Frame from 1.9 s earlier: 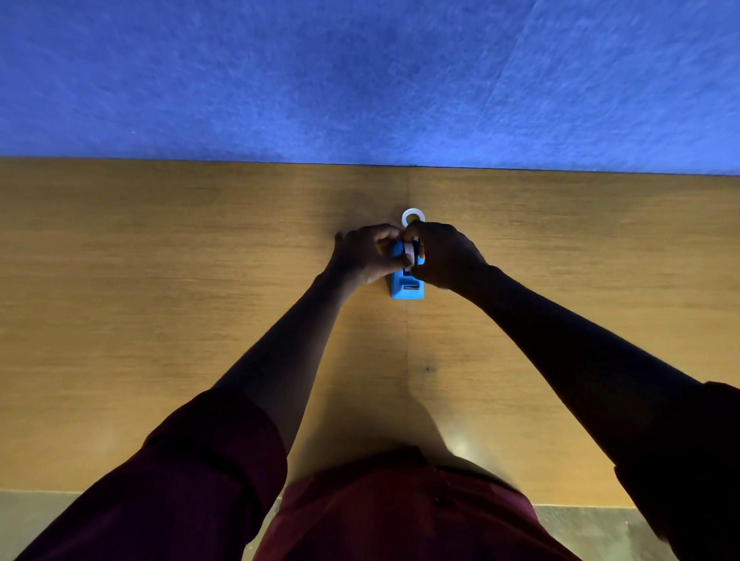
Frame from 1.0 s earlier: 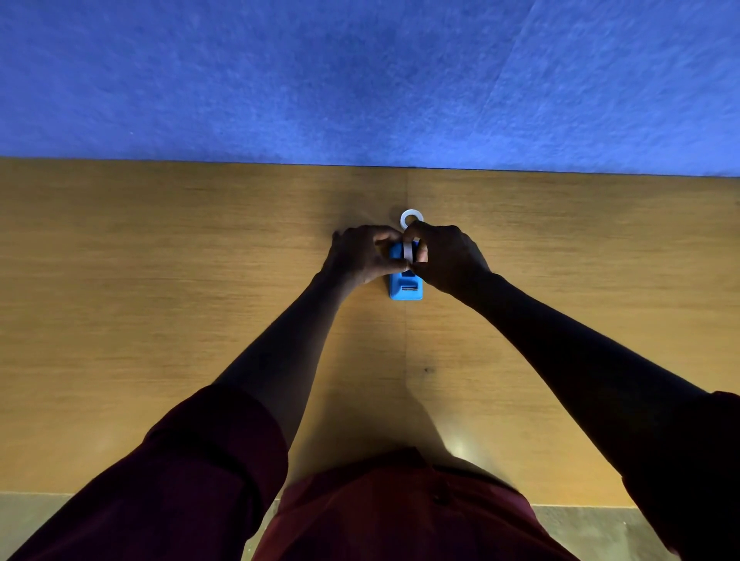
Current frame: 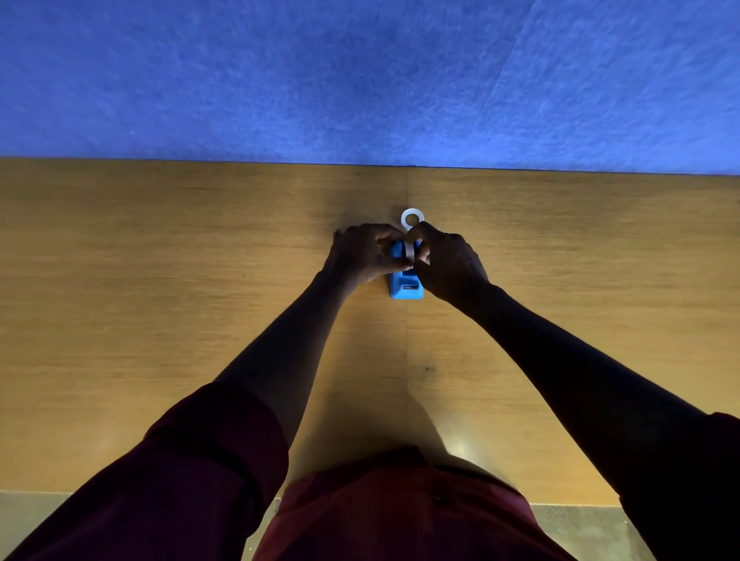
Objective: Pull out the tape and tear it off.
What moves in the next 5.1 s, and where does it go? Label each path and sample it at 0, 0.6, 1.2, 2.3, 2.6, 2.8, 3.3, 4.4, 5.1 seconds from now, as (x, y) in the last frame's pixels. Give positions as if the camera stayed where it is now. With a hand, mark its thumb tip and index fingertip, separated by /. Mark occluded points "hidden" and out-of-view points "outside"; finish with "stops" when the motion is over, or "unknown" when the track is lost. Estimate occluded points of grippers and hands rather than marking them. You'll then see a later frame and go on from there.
right hand: (411, 258)/(410, 244) (412, 256)/(410, 247) (413, 256)/(411, 248) (412, 237)/(410, 239) (414, 241)/(416, 241) (411, 243)/(415, 242) (414, 251)/(418, 244) (428, 256)/(424, 254) (429, 271)/(427, 271)

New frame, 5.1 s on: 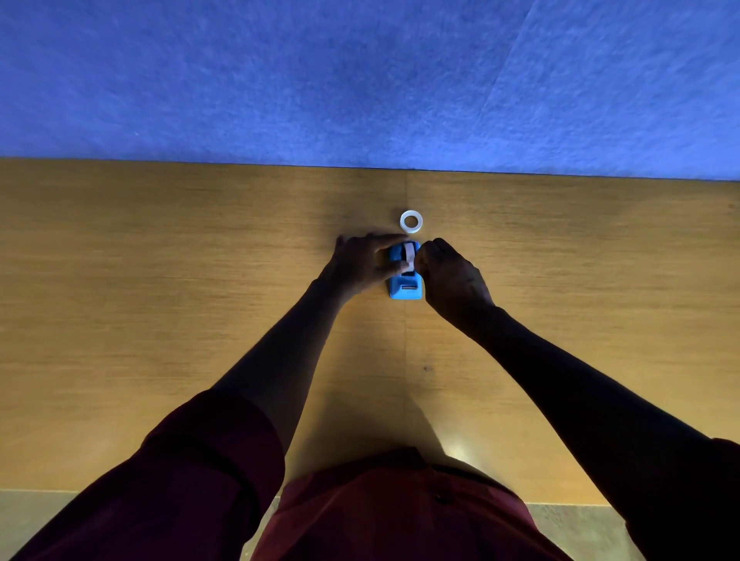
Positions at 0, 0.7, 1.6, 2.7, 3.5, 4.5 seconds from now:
pale tape roll on black hub: (409, 257) (410, 257) (413, 250) (404, 237) (413, 244) (411, 253)
left hand: (406, 261)/(406, 237) (400, 262)/(409, 234) (415, 268)/(412, 235) (419, 246)/(392, 223) (409, 266)/(407, 221) (411, 274)/(405, 238)
right hand: (427, 271)/(425, 270) (430, 274)/(425, 273) (421, 248)/(428, 249) (415, 251)/(415, 240) (428, 238)/(414, 230) (435, 253)/(430, 241)

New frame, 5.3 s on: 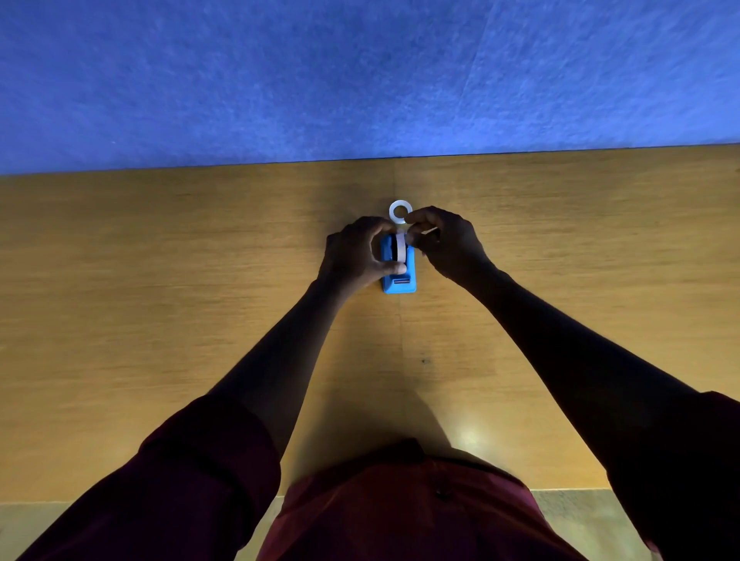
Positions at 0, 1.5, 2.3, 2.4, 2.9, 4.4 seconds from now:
left hand: (405, 270)/(393, 231) (397, 299)/(390, 231) stops
right hand: (410, 236)/(410, 221) (408, 248)/(407, 255) (415, 259)/(417, 270) (417, 261)/(418, 272) (417, 286)/(416, 290) (411, 294)/(405, 286)

